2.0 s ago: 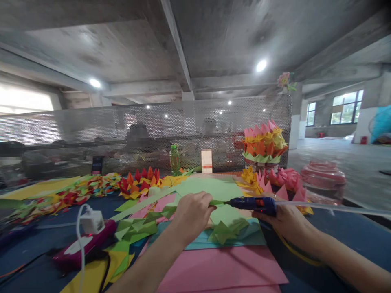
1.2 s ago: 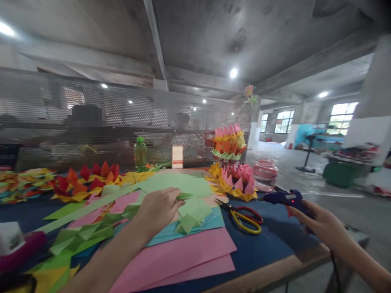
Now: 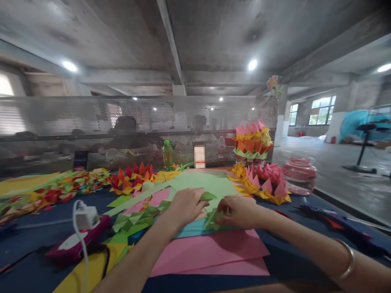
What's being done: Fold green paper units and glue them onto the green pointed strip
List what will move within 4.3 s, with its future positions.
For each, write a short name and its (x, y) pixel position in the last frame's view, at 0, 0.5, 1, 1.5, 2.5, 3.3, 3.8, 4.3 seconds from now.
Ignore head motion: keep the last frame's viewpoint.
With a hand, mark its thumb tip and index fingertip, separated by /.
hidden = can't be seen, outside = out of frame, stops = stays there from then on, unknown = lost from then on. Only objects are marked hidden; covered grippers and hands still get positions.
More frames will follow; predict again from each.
green pointed paper strip: (156, 212) (157, 213) (162, 212) stops
folded green paper unit: (213, 219) (226, 198) (222, 199) stops
left hand: (206, 203)/(202, 200) (208, 207)/(202, 202) (210, 206)/(206, 203) (211, 206)/(209, 204) (214, 205)/(212, 208) stops
right hand: (216, 216)/(219, 212) (224, 198)/(225, 200) (225, 196)/(222, 200) (226, 196)/(229, 200) (222, 199)/(225, 201) (221, 200)/(222, 198) (222, 200)/(223, 198) (221, 200)/(225, 201)

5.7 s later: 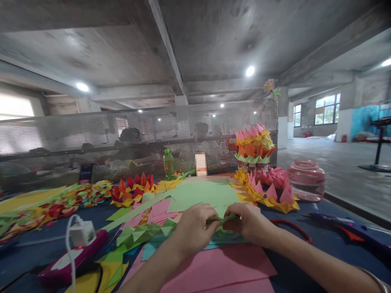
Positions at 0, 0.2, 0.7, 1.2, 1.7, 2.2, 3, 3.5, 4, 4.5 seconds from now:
green pointed paper strip: (162, 229) (161, 231) (161, 232) (164, 229) (195, 205) (197, 200) (189, 206) stops
light green paper square: hidden hidden hidden hidden (221, 221) (221, 221) (226, 222) (228, 213) stops
left hand: (218, 223)/(219, 228) (216, 224)/(216, 230) (215, 225)/(215, 231) (214, 225)/(214, 225) (194, 211)/(192, 203) (196, 204)/(194, 196) (223, 222)/(220, 217) (231, 220)/(231, 223) stops
right hand: (225, 226)/(227, 226) (224, 227)/(223, 222) (222, 224)/(224, 223) (227, 220)/(226, 223) (228, 201)/(228, 194) (230, 194)/(229, 188) unknown

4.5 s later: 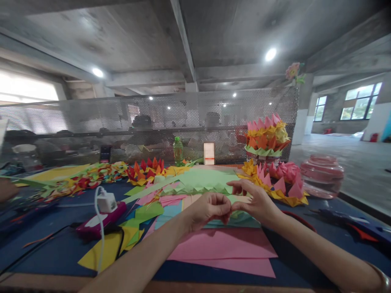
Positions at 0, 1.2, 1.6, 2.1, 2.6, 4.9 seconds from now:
light green paper square: (236, 200) (231, 208) (232, 209) (227, 206) (226, 204) (219, 248)
left hand: (234, 206)/(235, 211) (234, 201)/(233, 203) (233, 203)/(232, 206) (225, 210)/(225, 201) (222, 204)/(219, 203) unknown
right hand: (230, 205)/(227, 186) (231, 193)/(225, 191) (228, 200)/(224, 193) (228, 196)/(227, 193) (226, 207)/(225, 195) (233, 242)/(238, 246)

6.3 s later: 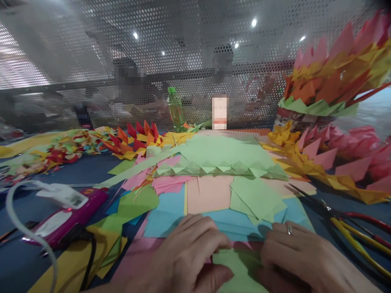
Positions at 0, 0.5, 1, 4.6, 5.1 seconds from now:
left hand: (215, 268)/(227, 255) (217, 261)/(219, 267) (219, 246)/(221, 256) outside unknown
right hand: (261, 256)/(275, 278) (263, 256)/(274, 275) (261, 255)/(269, 271) (281, 277)/(248, 259) (261, 280)/(260, 273)

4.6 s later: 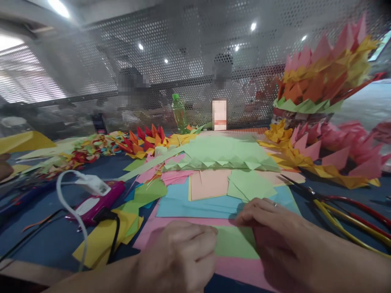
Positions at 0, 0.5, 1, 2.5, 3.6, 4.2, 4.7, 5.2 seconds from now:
light green paper square: (235, 242) (233, 238) (245, 217) (240, 176) (222, 185) (217, 181) (210, 176) (211, 179)
red and yellow handled scissors: (333, 212) (333, 212) (333, 212) (333, 212) (333, 212) (328, 210) (261, 176) (265, 194)
right hand: (268, 244)/(240, 229) (251, 248)/(250, 241) (255, 212)/(262, 225) (255, 174)/(253, 174) (287, 186)/(292, 188) (337, 213)/(314, 195) (243, 176)/(241, 169) (245, 204)/(246, 187)

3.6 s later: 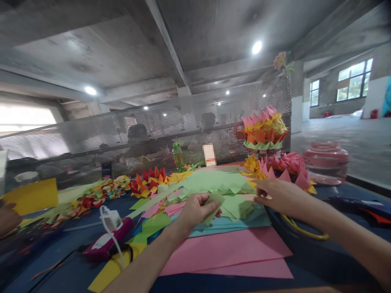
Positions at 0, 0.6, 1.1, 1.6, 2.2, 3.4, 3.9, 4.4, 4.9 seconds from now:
light green paper square: (213, 206) (210, 203) (204, 199) (205, 202) (208, 206) (208, 209) stops
red and yellow handled scissors: (293, 220) (293, 217) (236, 194) (241, 206) (240, 212) stops
left hand: (222, 202)/(221, 207) (218, 197)/(220, 199) (212, 189)/(214, 191) (212, 191)/(214, 192) (216, 196)/(217, 201) (219, 199)/(219, 203) (219, 199)/(219, 204) (217, 195)/(219, 204) (217, 195)/(219, 206)
right hand: (258, 201)/(261, 201) (298, 217)/(281, 207) (224, 194)/(225, 192) (229, 215)/(230, 205) (228, 224)/(232, 211) (227, 223)/(234, 215) (229, 224)/(234, 213) (229, 224)/(237, 214) (232, 219)/(239, 213)

